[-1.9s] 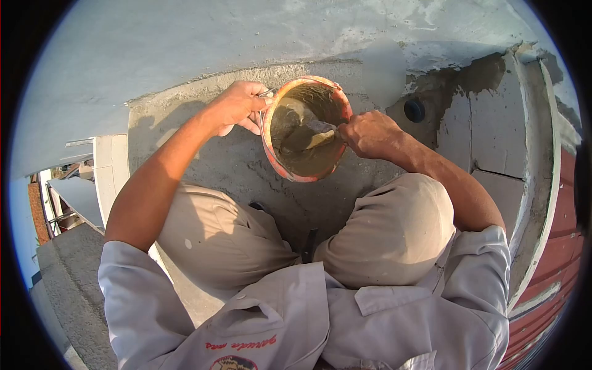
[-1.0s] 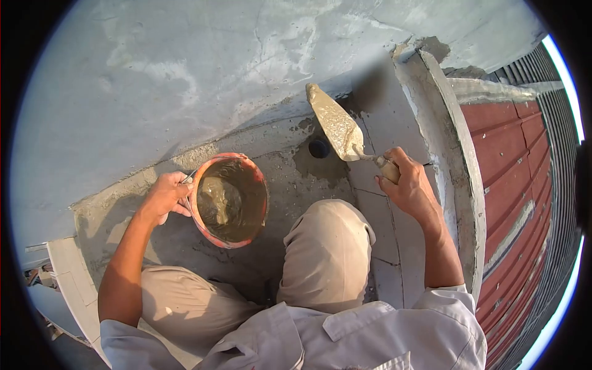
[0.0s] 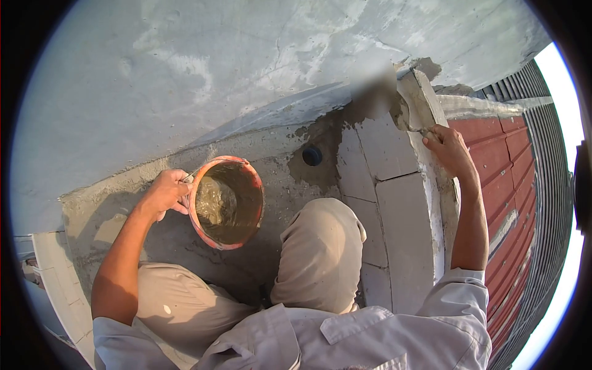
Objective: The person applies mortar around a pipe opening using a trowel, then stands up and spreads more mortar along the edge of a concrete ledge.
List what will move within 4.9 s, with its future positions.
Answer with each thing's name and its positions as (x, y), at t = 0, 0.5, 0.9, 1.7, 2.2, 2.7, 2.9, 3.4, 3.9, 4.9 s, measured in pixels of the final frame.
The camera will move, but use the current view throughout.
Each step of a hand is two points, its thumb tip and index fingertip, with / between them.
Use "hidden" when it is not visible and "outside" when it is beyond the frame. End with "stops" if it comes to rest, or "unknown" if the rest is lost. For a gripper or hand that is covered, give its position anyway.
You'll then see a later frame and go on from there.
wooden-handled trowel: (403, 116) (423, 97) (340, 154) (246, 224) (302, 164) (402, 112) (413, 100) (430, 92) (426, 93) (402, 93)
right hand: (427, 138)/(429, 134) (452, 123)/(453, 131) (363, 187)/(366, 186) (282, 221)/(288, 219) (335, 205)/(338, 195) (417, 130)/(423, 130) (434, 111)/(440, 114) (461, 106)/(466, 117) (429, 127)/(425, 135) (399, 116)/(391, 124)

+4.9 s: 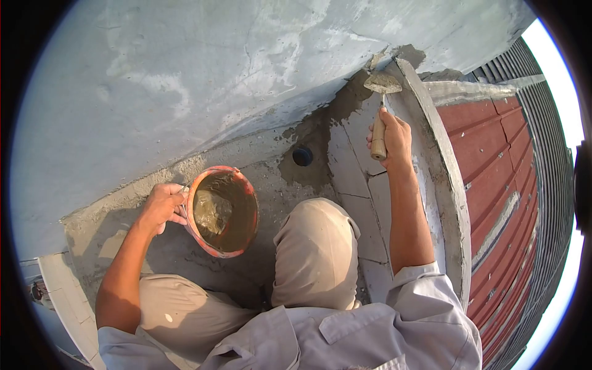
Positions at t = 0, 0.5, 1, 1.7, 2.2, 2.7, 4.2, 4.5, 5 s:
wooden-handled trowel: (383, 84) (381, 77) (345, 123) (357, 128) (386, 101) (406, 114) (237, 222) (239, 214) (376, 122)
left hand: (185, 192)/(191, 199) (185, 189)/(190, 196) (182, 189)/(186, 196) (182, 192)/(186, 198) (182, 192)/(185, 198) (185, 191)/(189, 197) (197, 194)/(201, 195) (190, 194)/(194, 196) (188, 187)/(193, 191)
right hand: (382, 108)/(375, 118) (374, 99)/(368, 107) (352, 160)/(350, 165) (346, 136)/(353, 139) (386, 119)/(380, 127) (427, 127)/(422, 143) (269, 207)/(269, 204) (285, 219)/(281, 207) (385, 144)/(381, 145)

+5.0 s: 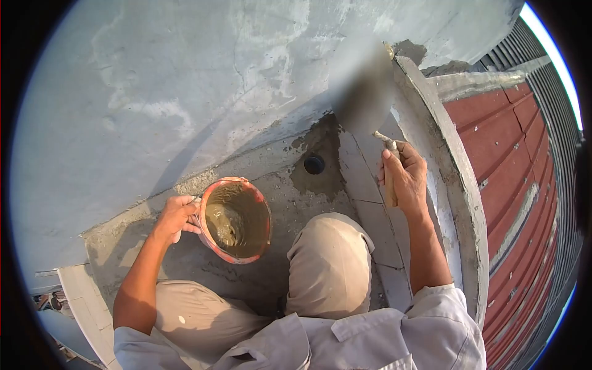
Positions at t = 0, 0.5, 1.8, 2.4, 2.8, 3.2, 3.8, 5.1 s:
wooden-handled trowel: (375, 128) (418, 101) (395, 102) (398, 103) (393, 107) (397, 99) (403, 113) (371, 136)
right hand: (385, 150)/(383, 151) (437, 123)/(435, 131) (410, 118)/(421, 123) (420, 122)/(428, 124) (422, 130)/(430, 130) (418, 120)/(426, 122) (432, 138)/(436, 135) (351, 167)/(360, 167)

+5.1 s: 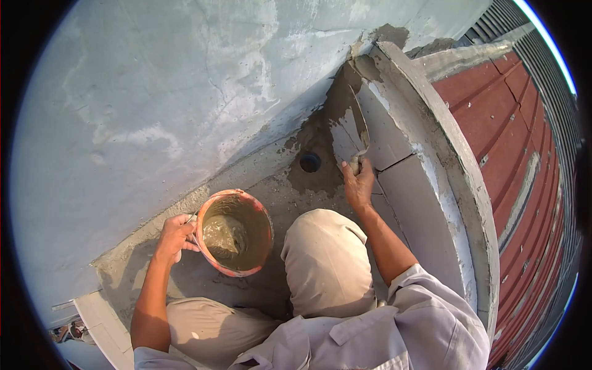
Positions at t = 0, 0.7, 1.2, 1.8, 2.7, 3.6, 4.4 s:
wooden-handled trowel: (362, 128) (384, 111) (351, 107) (358, 70) (364, 99) (331, 145) (370, 99)
right hand: (345, 162)/(355, 161) (361, 156)/(369, 158) (381, 144)/(387, 132) (370, 56)/(364, 56) (384, 70)/(379, 67) (328, 169)/(334, 170) (359, 139)/(365, 139)

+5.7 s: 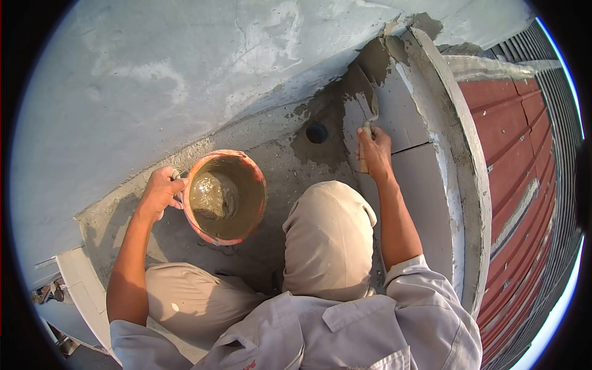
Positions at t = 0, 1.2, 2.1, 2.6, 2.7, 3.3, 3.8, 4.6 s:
wooden-handled trowel: (367, 98) (402, 84) (344, 149) (335, 163) (341, 163) (347, 156) (309, 153) (249, 209)
left hand: (186, 179)/(181, 184) (185, 177)/(179, 181) (182, 181)/(176, 184) (172, 190)/(170, 188) (173, 189)/(172, 184) (175, 186)/(176, 180) (186, 182)/(187, 185) (196, 181)/(198, 182)
right hand: (360, 130)/(361, 134) (392, 135)/(392, 138) (343, 184)/(350, 183) (337, 197)/(345, 192) (340, 197)/(348, 193) (353, 193)/(360, 187) (340, 181)/(343, 171) (294, 203)/(293, 194)

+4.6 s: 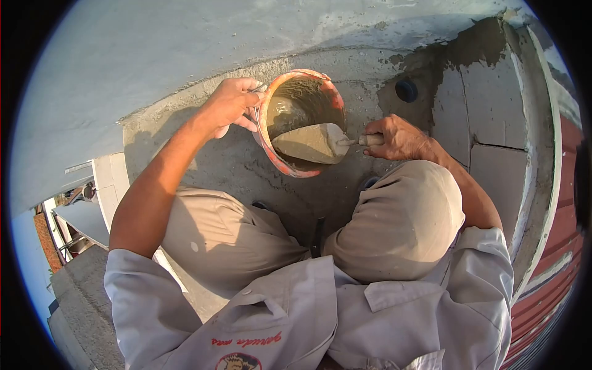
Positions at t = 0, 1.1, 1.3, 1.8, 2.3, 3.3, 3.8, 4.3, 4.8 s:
orange mortar bucket: (302, 123) (282, 117) (298, 117) (294, 117) stops
wooden-handled trowel: (317, 143) (384, 134) (376, 115) (364, 137) (418, 108) (403, 116) (408, 127) (417, 134) (405, 123)
left hand: (264, 94)/(266, 96) (235, 84)/(240, 94) (262, 74)/(264, 88) (255, 79)/(258, 93) (251, 84)/(250, 99) stops
right hand: (371, 153)/(372, 142) (413, 155)/(413, 140) (425, 129)/(418, 116) (395, 169)/(396, 152) (416, 145)/(424, 141) (409, 152)/(417, 149) (415, 162)/(422, 156) (419, 166)/(429, 160) (408, 155)/(414, 154)

